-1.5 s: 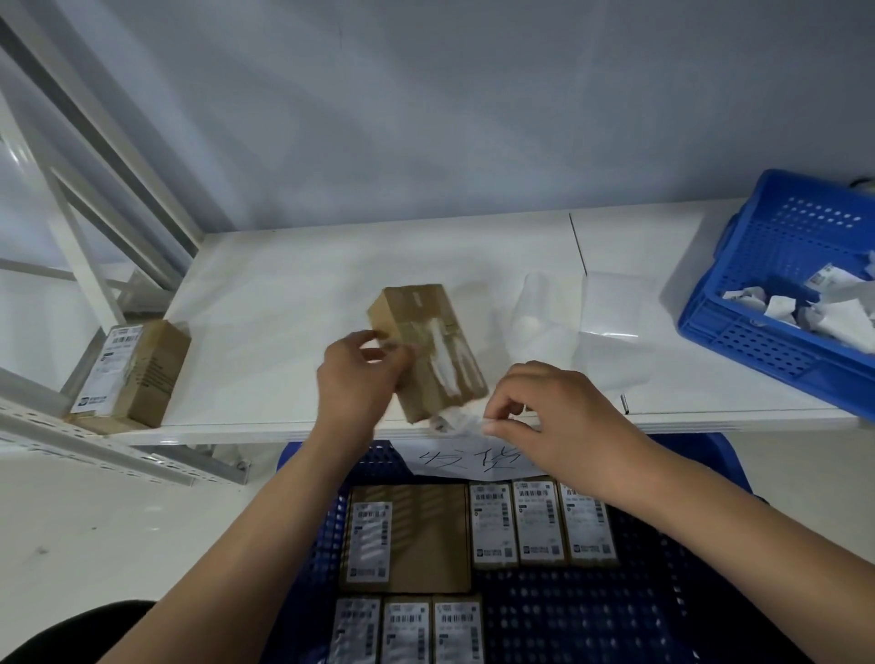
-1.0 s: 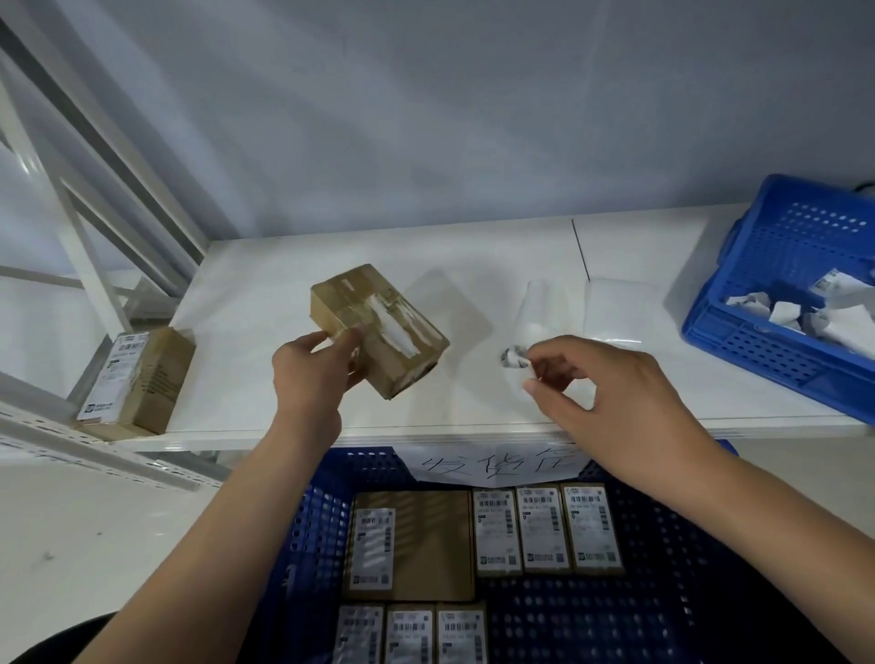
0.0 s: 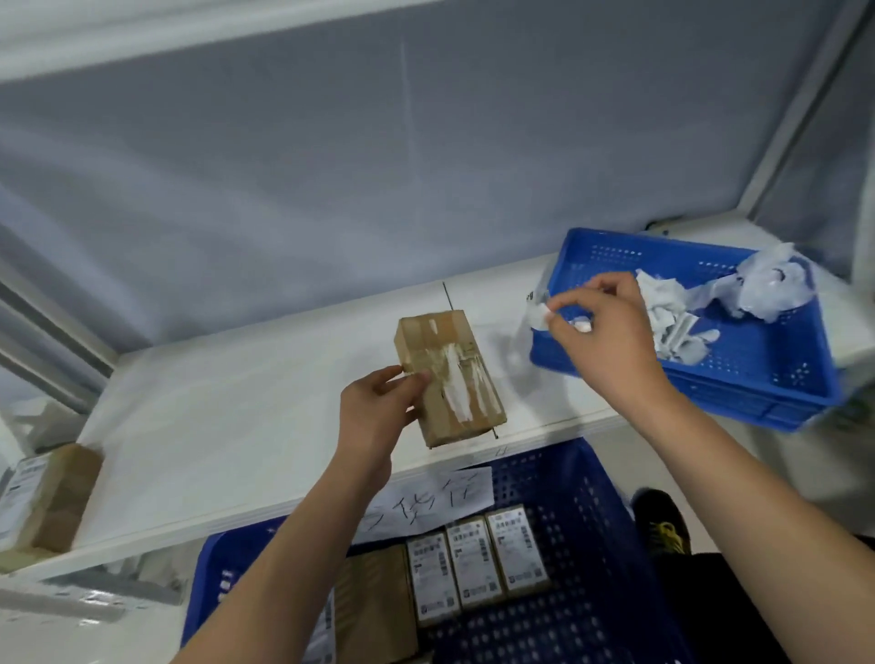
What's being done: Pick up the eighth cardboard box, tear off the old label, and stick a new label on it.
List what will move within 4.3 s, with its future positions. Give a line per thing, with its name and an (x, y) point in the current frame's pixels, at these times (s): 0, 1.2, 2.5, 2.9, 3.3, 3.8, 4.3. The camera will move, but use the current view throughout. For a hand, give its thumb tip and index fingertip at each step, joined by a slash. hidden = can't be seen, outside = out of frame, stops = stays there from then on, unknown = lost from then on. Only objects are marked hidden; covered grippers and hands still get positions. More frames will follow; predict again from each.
small taped cardboard box: (450, 376) (492, 352) (360, 425) (355, 423) (348, 426) (355, 420) (348, 412)
crumpled old label scrap: (540, 314) (623, 292) hidden hidden hidden hidden hidden
long label backing strip: (445, 365) (445, 365) (445, 365) (445, 365) (445, 365) (468, 372) (451, 368)
left hand: (429, 374)/(414, 367) (456, 351)/(446, 346) (355, 426)/(349, 407) (347, 429)/(346, 406) (337, 427)/(342, 413) (350, 415)/(343, 405) (388, 398)/(396, 381)
right hand: (555, 313)/(552, 304) (624, 288)/(628, 289) (378, 393)/(399, 414) (374, 402)/(377, 405) (375, 407)/(387, 390) (480, 371)/(499, 369) (471, 357)/(479, 339)

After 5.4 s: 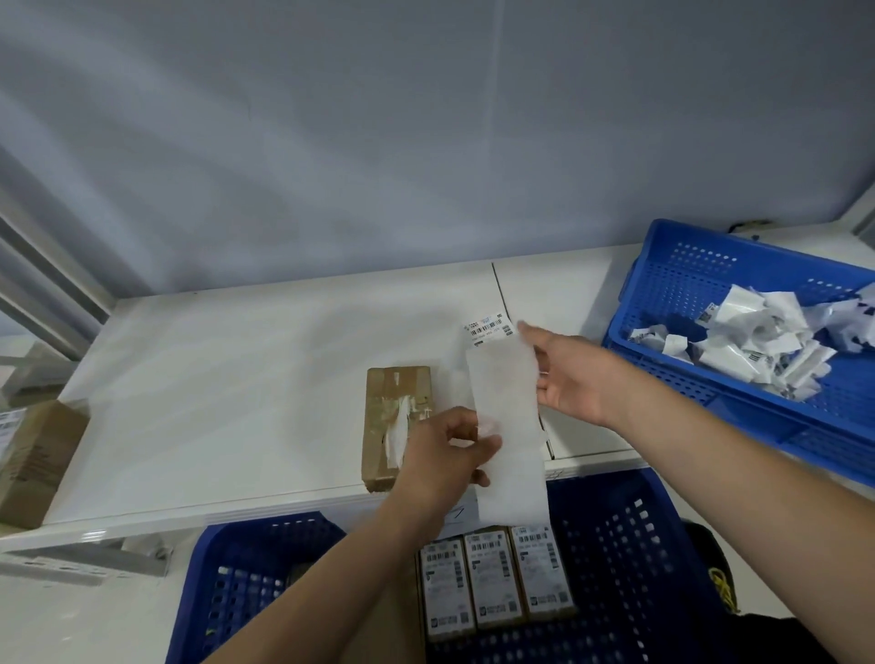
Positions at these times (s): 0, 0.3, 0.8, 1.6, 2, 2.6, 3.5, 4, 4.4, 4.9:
long label backing strip: (506, 411) (522, 393) (532, 340) (527, 364) (524, 376) (515, 370) (527, 381) (542, 368) (542, 364) (521, 369)
new white shipping label: (488, 329) (512, 297) (540, 274) (526, 358) (524, 383) (517, 375) (551, 347) (606, 297) (631, 279) (607, 288)
left hand: (495, 438)/(494, 436) (513, 450)/(494, 480) (518, 440)/(510, 403) (493, 395)/(482, 376) (510, 422)/(497, 415) (509, 412)/(507, 403) (504, 399)/(505, 402) (505, 401)/(502, 403) (500, 409)/(502, 411) (504, 402)/(492, 398)
right hand: (511, 327)/(500, 347) (530, 311)/(522, 301) (556, 289)/(557, 277) (545, 381)/(532, 369) (545, 416)/(536, 403) (508, 401)/(513, 385) (583, 318)/(569, 323) (666, 262)/(651, 259) (711, 245)/(691, 242) (649, 271)/(635, 269)

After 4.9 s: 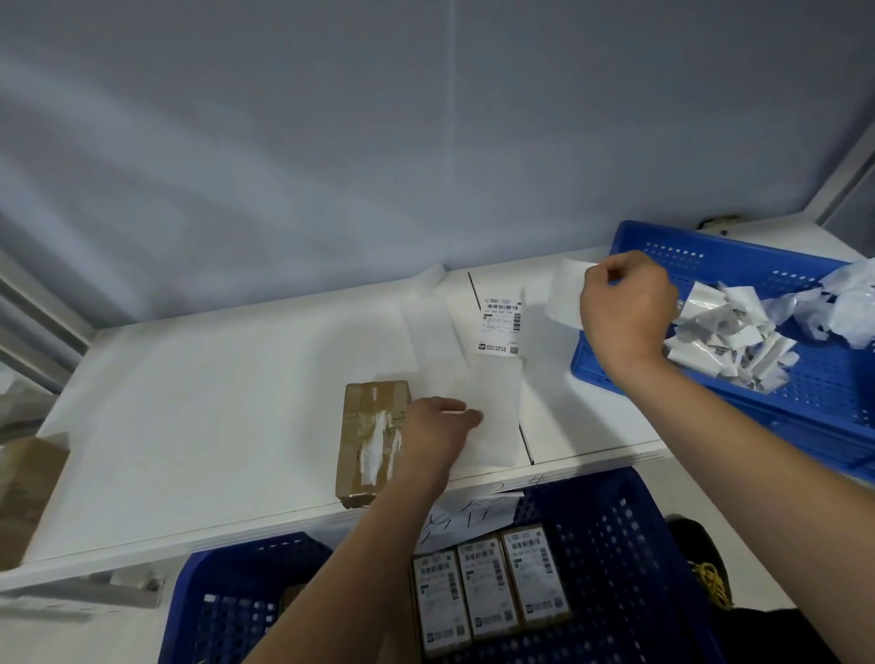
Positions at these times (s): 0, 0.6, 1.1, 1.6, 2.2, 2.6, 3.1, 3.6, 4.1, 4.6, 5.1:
new white shipping label: (571, 293) (458, 362) (367, 378) (383, 464) (395, 481) (403, 468) (407, 429) (384, 407) (374, 406) (383, 418) (378, 425)
left hand: (480, 411)/(469, 407) (445, 351)/(451, 362) (350, 440)/(358, 437) (343, 515)/(351, 519) (372, 524)/(376, 517) (368, 516)/(367, 512) (350, 501)/(351, 502) (359, 449)/(356, 453) (342, 440)/(342, 443) (358, 450)/(353, 449) (345, 447)/(343, 452)
right hand: (609, 274)/(597, 272) (465, 362)/(474, 364) (369, 463)/(393, 444) (441, 463)/(426, 474) (431, 464)/(429, 482) (424, 466)/(427, 459) (438, 407)/(431, 404) (406, 388)/(406, 382) (395, 392)/(395, 385) (412, 397)/(409, 396) (408, 400)/(407, 403)

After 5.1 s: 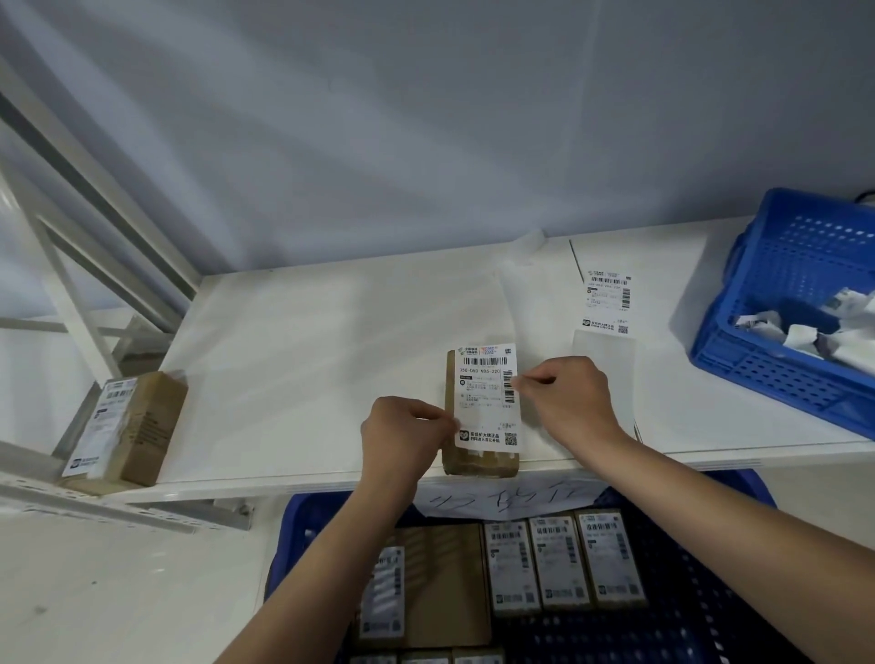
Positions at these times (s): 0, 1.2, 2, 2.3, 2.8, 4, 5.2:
left hand: (452, 416)/(455, 421) (449, 420)/(448, 424) (442, 426)/(448, 432) (444, 426)/(448, 431) (448, 424)/(444, 425) (446, 432)/(441, 409) (491, 443)/(457, 375)
right hand: (517, 375)/(515, 377) (508, 383)/(506, 392) (508, 386)/(509, 399) (507, 387)/(509, 400) (505, 388)/(507, 392) (470, 443)/(484, 400) (485, 423)/(486, 395)

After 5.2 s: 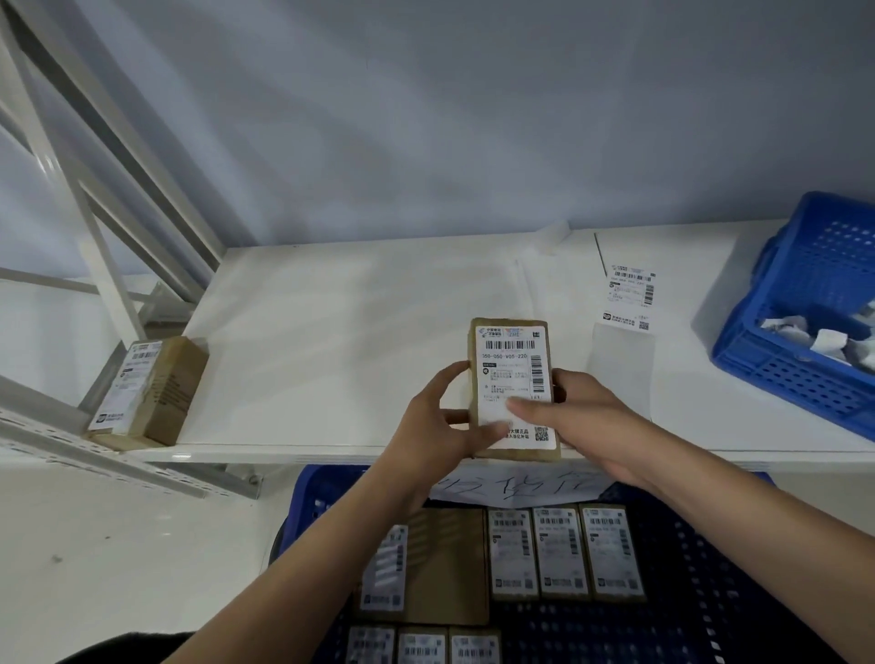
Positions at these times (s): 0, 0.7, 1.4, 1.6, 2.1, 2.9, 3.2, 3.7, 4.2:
small taped cardboard box: (513, 389) (541, 452) (521, 452) (520, 460) (528, 456) (512, 369) (508, 364) (546, 396) (574, 414)
new white shipping label: (514, 386) (552, 457) (525, 455) (525, 462) (533, 459) (516, 370) (511, 366) (550, 398) (577, 416)
left hand: (508, 425)/(477, 357) (534, 436)/(518, 384) (505, 377)/(489, 400) (528, 406)/(501, 401) (507, 381)/(502, 410) (502, 415)/(496, 384) (502, 411)/(496, 384) (523, 454)/(515, 411) (549, 467)/(535, 427)
right hand: (502, 406)/(505, 379) (555, 392)/(543, 409) (536, 376)/(528, 410) (528, 384)/(525, 406) (535, 373)/(532, 411) (516, 410)/(513, 407) (515, 404)/(514, 404) (556, 343)/(541, 371) (568, 325)/(553, 366)

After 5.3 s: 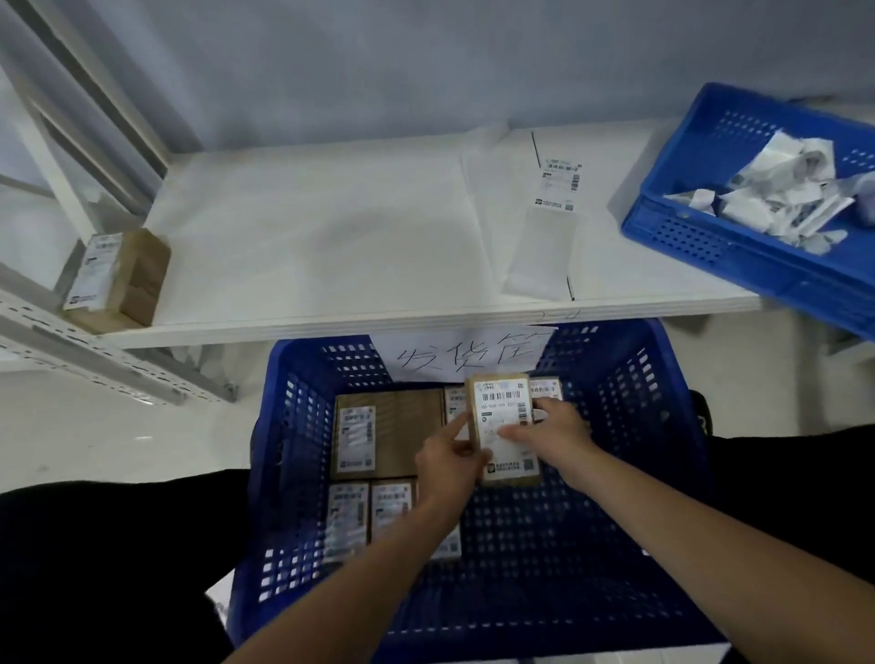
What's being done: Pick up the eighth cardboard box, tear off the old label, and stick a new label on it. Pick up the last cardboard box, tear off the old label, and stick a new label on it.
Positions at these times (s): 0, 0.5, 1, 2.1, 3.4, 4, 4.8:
small taped cardboard box: (503, 429) (482, 469) (476, 492) (460, 497) stops
new white shipping label: (503, 427) (482, 468) (476, 492) (460, 498) stops
small labeled cardboard box with printed side: (116, 279) (116, 279) (116, 279) (116, 279) (113, 269) (129, 270) (393, 232)
left hand: (491, 454)/(473, 405) (467, 499)/(464, 468) (454, 529)/(455, 501) (403, 450)/(394, 411) (139, 309)/(112, 272) (144, 315)/(118, 277) (383, 258)/(368, 196)
right hand: (497, 429)/(511, 411) (483, 485)/(496, 474) (476, 514)/(487, 506) (453, 437)/(447, 404) (130, 256)/(142, 236) (135, 261)/(146, 232) (427, 211)/(444, 174)

